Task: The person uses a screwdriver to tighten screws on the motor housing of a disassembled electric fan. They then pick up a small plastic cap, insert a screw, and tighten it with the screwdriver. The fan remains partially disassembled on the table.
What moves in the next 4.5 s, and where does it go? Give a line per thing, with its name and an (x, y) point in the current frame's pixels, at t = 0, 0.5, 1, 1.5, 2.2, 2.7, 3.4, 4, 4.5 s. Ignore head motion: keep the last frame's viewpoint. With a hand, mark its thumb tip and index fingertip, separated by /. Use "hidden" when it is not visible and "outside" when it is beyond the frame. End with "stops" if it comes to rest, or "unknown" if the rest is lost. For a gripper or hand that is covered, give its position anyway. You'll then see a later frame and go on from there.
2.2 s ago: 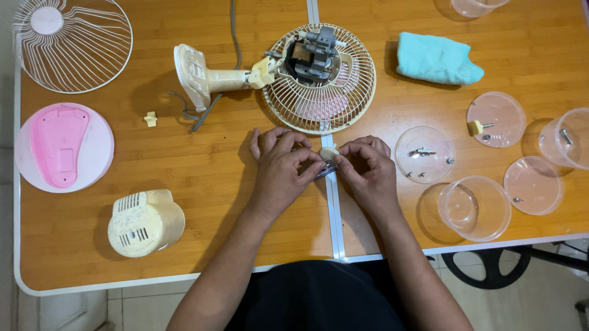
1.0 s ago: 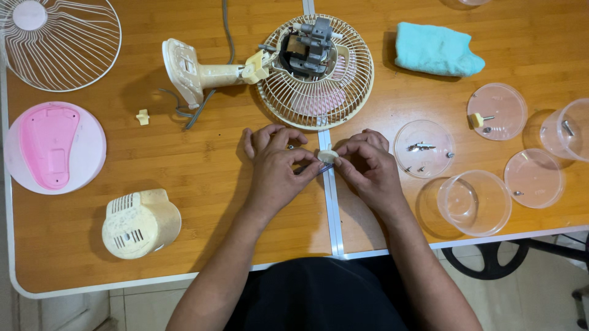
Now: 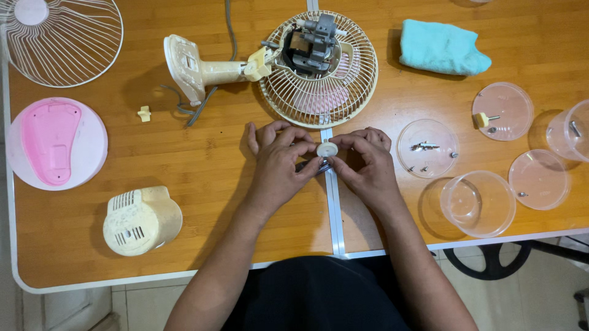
left hand: (324, 165)/(317, 156) (322, 163)/(317, 153) (322, 161)/(315, 152) (319, 158)/(315, 147) (319, 158)/(315, 145) (313, 152)/(312, 132) (391, 223)/(409, 203) (495, 227)/(525, 202) (533, 200)/(548, 187)
right hand: (329, 162)/(333, 145) (327, 161)/(333, 146) (329, 154)/(334, 141) (331, 151)/(334, 139) (333, 150)/(333, 139) (345, 151)/(350, 129) (424, 203)/(431, 178) (534, 227)/(551, 212) (564, 210)/(576, 208)

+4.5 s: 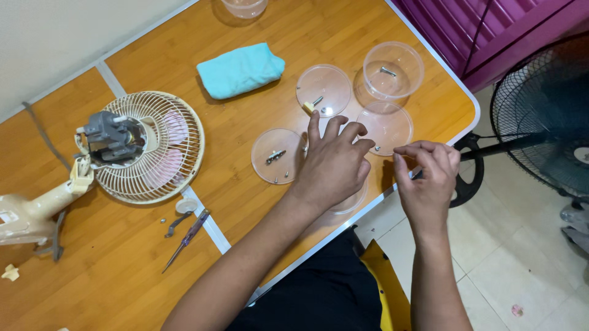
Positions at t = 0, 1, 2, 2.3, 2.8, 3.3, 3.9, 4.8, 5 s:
purple-handled screwdriver: (187, 239) (187, 239) (187, 239) (187, 239) (187, 239) (187, 239) (171, 243) (202, 242) (205, 243)
small metal screw: (377, 149) hidden (247, 227) (234, 233) (215, 243) (197, 252) (179, 256) (173, 252) (175, 252)
left hand: (364, 164)/(370, 146) (365, 162)/(371, 150) (236, 256)/(232, 236) (200, 282)/(192, 263) (181, 269)/(172, 252) (174, 263)/(168, 258) (160, 266)/(155, 262) (159, 260)/(152, 261) (161, 260)/(154, 261)
right hand: (397, 156)/(401, 151) (379, 150)/(383, 143) (233, 241)/(233, 233) (197, 267)/(188, 260) (191, 249)/(184, 243) (185, 260)/(185, 251) (190, 247)/(171, 234) (219, 245)/(209, 232) (219, 247)/(211, 233)

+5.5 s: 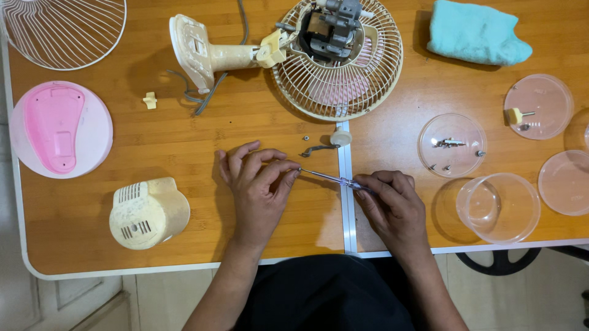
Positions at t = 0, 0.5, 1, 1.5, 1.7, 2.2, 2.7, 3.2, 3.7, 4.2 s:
purple-handled screwdriver: (342, 181) (342, 182) (346, 183) (351, 187) (352, 188) (353, 189) (353, 192) (354, 196) (374, 205) (363, 202)
small metal screw: (300, 168) (302, 171) (304, 171) (307, 173) (307, 174) (309, 175) (310, 175) (310, 175) (337, 169) hidden
left hand: (299, 173)/(295, 170) (301, 175)/(300, 171) (303, 175)/(303, 172) (304, 177)/(306, 173) (306, 178)/(308, 175) (307, 180)/(309, 176) (307, 180)/(309, 175) (309, 181)/(311, 175) (329, 173)/(337, 167) (336, 170)/(345, 158)
right hand: (357, 194)/(361, 176) (360, 195)/(362, 177) (365, 195)/(364, 180) (367, 196)/(378, 182) (365, 199)/(376, 187) (365, 200)/(381, 187) (364, 203)/(380, 193) (364, 209)/(379, 201) (373, 223)/(396, 224) (360, 218)/(383, 223)

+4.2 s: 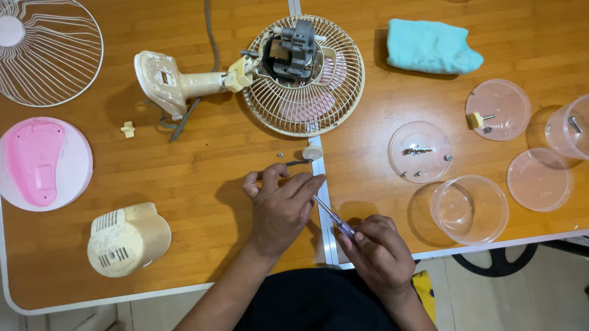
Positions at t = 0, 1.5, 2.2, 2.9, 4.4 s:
purple-handled screwdriver: (337, 220) (336, 209) (335, 211) (335, 211) (332, 202)
left hand: (315, 189)/(322, 177) (311, 176)/(311, 166) (311, 177)/(313, 174) (310, 179)/(313, 175) (313, 172)/(317, 163)
right hand: (341, 234)/(361, 238) (334, 226)/(353, 228) (334, 228)/(350, 229) (334, 226)/(352, 228) (330, 217)/(346, 225)

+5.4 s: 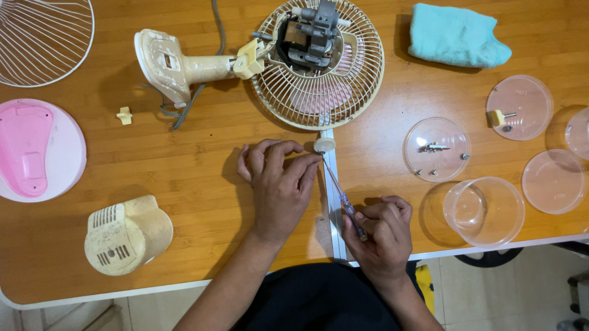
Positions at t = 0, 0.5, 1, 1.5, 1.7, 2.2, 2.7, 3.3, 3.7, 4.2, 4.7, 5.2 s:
left hand: (317, 167)/(317, 162) (320, 167)/(316, 162) (321, 167)/(315, 162) (322, 166)/(316, 164) (322, 166)/(315, 164) (322, 165)/(315, 163) (322, 165)/(315, 161) (324, 164)/(317, 160) (324, 164)/(317, 159) (322, 164)/(317, 159) (322, 163)/(316, 156) (316, 159)/(306, 145)

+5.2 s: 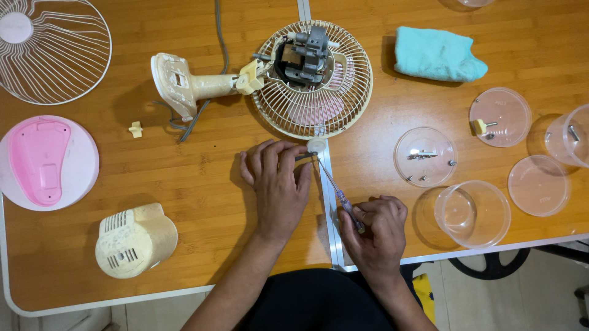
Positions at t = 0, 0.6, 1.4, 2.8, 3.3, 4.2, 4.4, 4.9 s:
left hand: (310, 166)/(301, 153) (311, 166)/(304, 161) (313, 168)/(309, 161) (315, 166)/(309, 157) (316, 168)/(310, 157) (313, 168)/(315, 159) stops
right hand: (339, 212)/(357, 215) (339, 211)/(354, 214) (339, 209)/(355, 213) (339, 207)/(355, 213) (336, 206)/(352, 214) (337, 206)/(344, 196) stops

